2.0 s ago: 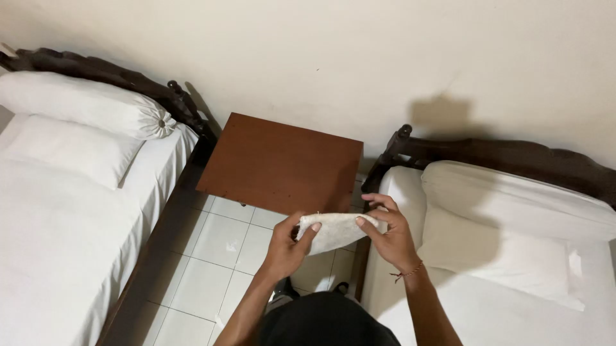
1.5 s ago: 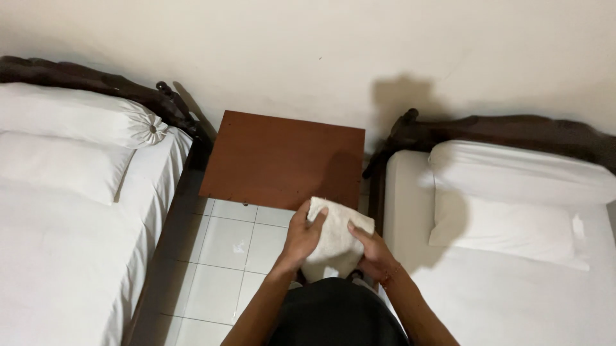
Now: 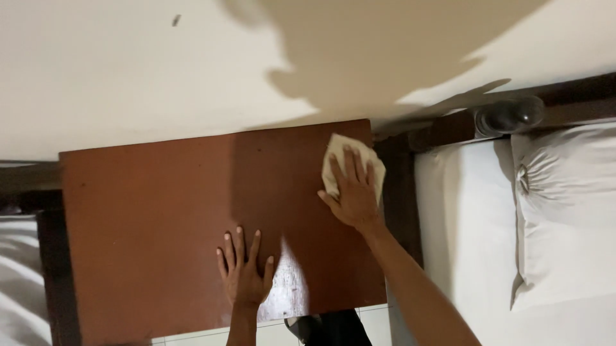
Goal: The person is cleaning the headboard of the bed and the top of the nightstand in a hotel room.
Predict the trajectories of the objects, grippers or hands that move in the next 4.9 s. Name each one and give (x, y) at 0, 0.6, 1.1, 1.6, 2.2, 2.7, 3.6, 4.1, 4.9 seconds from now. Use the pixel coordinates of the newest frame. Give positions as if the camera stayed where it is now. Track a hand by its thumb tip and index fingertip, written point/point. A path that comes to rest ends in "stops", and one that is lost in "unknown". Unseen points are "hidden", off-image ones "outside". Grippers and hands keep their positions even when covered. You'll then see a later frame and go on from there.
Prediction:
cream cleaning cloth: (353, 169) (353, 151) (359, 154) (360, 159) (349, 156) (353, 172) (335, 178) (319, 185) (320, 160)
right hand: (320, 195)/(337, 158) (331, 163)/(345, 137) (337, 158)/(351, 135) (337, 171)/(355, 146) (315, 171)/(336, 140) (328, 177)/(342, 153) (321, 182)/(320, 156) (299, 203)/(292, 177) (292, 180)/(295, 149)

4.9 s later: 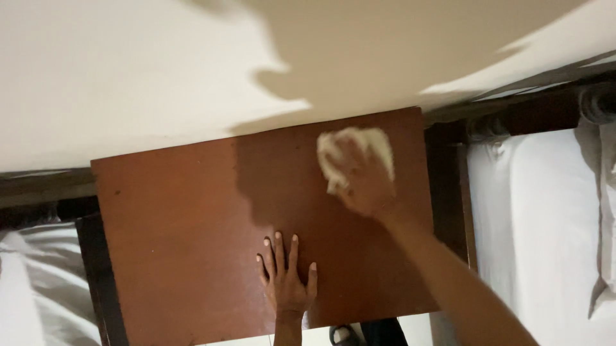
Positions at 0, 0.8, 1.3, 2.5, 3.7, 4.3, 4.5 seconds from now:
cream cleaning cloth: (355, 159) (388, 214) (394, 246) (418, 186) (422, 180) (417, 192) (423, 245)
left hand: (312, 263)/(293, 237) (311, 260)/(292, 234) (313, 260)/(294, 233) (328, 262)/(305, 235) (335, 256)/(312, 231) (329, 256)/(305, 231) (327, 256)/(303, 232)
right hand: (328, 187)/(324, 151) (363, 228)/(356, 199) (378, 271)/(365, 242) (391, 205)/(400, 171) (402, 199)/(411, 165) (403, 211)/(401, 176) (406, 272)/(399, 236)

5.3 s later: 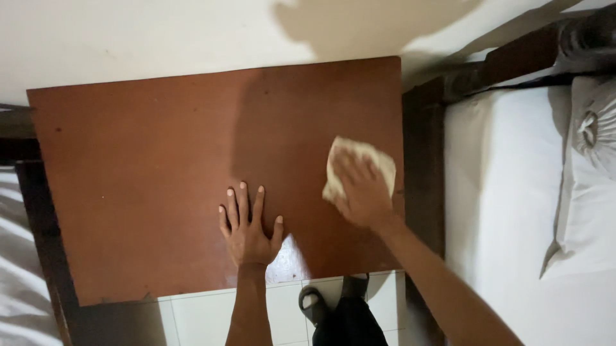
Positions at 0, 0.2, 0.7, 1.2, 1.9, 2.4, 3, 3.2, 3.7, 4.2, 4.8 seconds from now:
cream cleaning cloth: (359, 170) (350, 188) (342, 178) (341, 181) (326, 233) (327, 202) (321, 214) (321, 199) (316, 198) (316, 193) (320, 168)
left hand: (278, 215)/(261, 187) (279, 214)/(260, 185) (277, 212)/(260, 183) (274, 209)/(257, 179) (230, 220)/(225, 192) (216, 219)/(209, 192) (216, 217)/(209, 188) (214, 216)/(208, 188) (214, 215)/(207, 188) (213, 212)/(207, 183) (217, 209)/(211, 182)
right hand: (334, 189)/(334, 156) (324, 208)/(328, 175) (313, 197)/(322, 163) (313, 192)/(320, 160) (303, 241)/(312, 211) (302, 208)/(317, 180) (294, 221)/(309, 192) (293, 207)/(308, 177) (290, 203)/(304, 173) (290, 198)/(304, 168) (294, 169)/(312, 139)

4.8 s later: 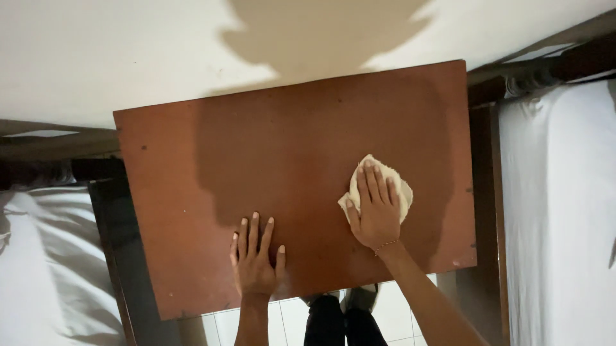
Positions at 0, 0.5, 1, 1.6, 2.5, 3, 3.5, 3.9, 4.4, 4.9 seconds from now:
cream cleaning cloth: (376, 192) (369, 169) (367, 132) (337, 121) (355, 117) (382, 115) (357, 168) (339, 125) (336, 161) (341, 180)
left hand: (279, 247)/(270, 221) (279, 243)/(270, 217) (279, 243)/(269, 217) (279, 243)/(270, 218) (279, 243)/(268, 217) (275, 241)/(264, 215) (275, 237)/(264, 211) stops
right hand: (351, 197)/(363, 166) (342, 179)/(353, 147) (342, 144)/(351, 110) (306, 140)/(309, 104) (322, 122)/(341, 89) (355, 115)/(383, 87) (333, 182)/(342, 150) (315, 137)/(325, 106) (313, 171)/(319, 140) (318, 189)/(324, 158)

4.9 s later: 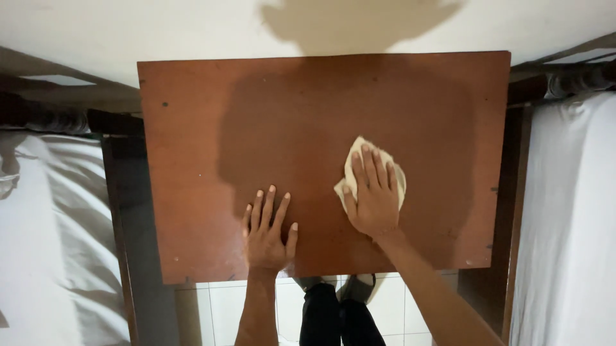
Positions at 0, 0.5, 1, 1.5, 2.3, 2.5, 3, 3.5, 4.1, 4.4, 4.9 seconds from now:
cream cleaning cloth: (371, 179) (370, 179) (365, 176) (362, 145) (358, 186) (358, 186) (354, 181) (349, 192) (338, 182) (336, 212) (322, 182)
left hand: (293, 224)/(286, 195) (293, 223)/(287, 194) (288, 223)/(282, 194) (289, 221)/(282, 193) (290, 218)/(282, 189) (293, 216)/(285, 189) (381, 190)/(372, 157) (381, 193)/(373, 162) (363, 180)/(362, 151) (363, 212)/(356, 181) (348, 181)/(339, 151)
right hand: (346, 185)/(357, 153) (344, 182)/(358, 149) (340, 186)/(353, 154) (334, 156)/(348, 122) (389, 188)/(415, 152) (417, 185)/(430, 157) (411, 186)/(418, 155) stops

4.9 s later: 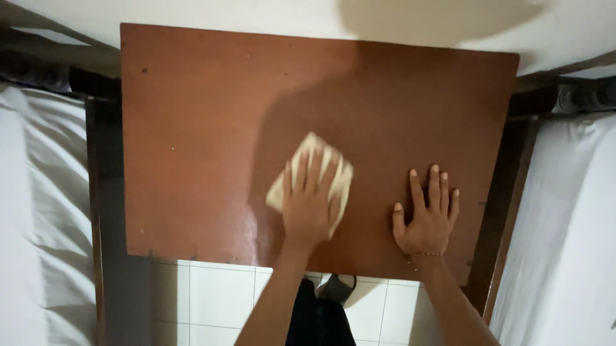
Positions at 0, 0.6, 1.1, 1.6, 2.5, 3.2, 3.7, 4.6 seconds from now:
cream cleaning cloth: (311, 185) (314, 164) (328, 109) (326, 126) (289, 115) (251, 78) (219, 74) (321, 82)
left hand: (338, 188)/(334, 155) (342, 170)/(341, 135) (355, 116)/(358, 80) (353, 128)/(352, 91) (323, 112)/(316, 75) (284, 75)/(277, 38) (252, 66)/(232, 30) (342, 80)/(336, 42)
right hand: (399, 206)/(414, 173) (403, 205)/(417, 173) (404, 204)/(419, 173) (401, 200)/(416, 170) (406, 195)/(423, 166) (402, 192)/(419, 162) (403, 191)/(420, 160) (407, 192)/(426, 161)

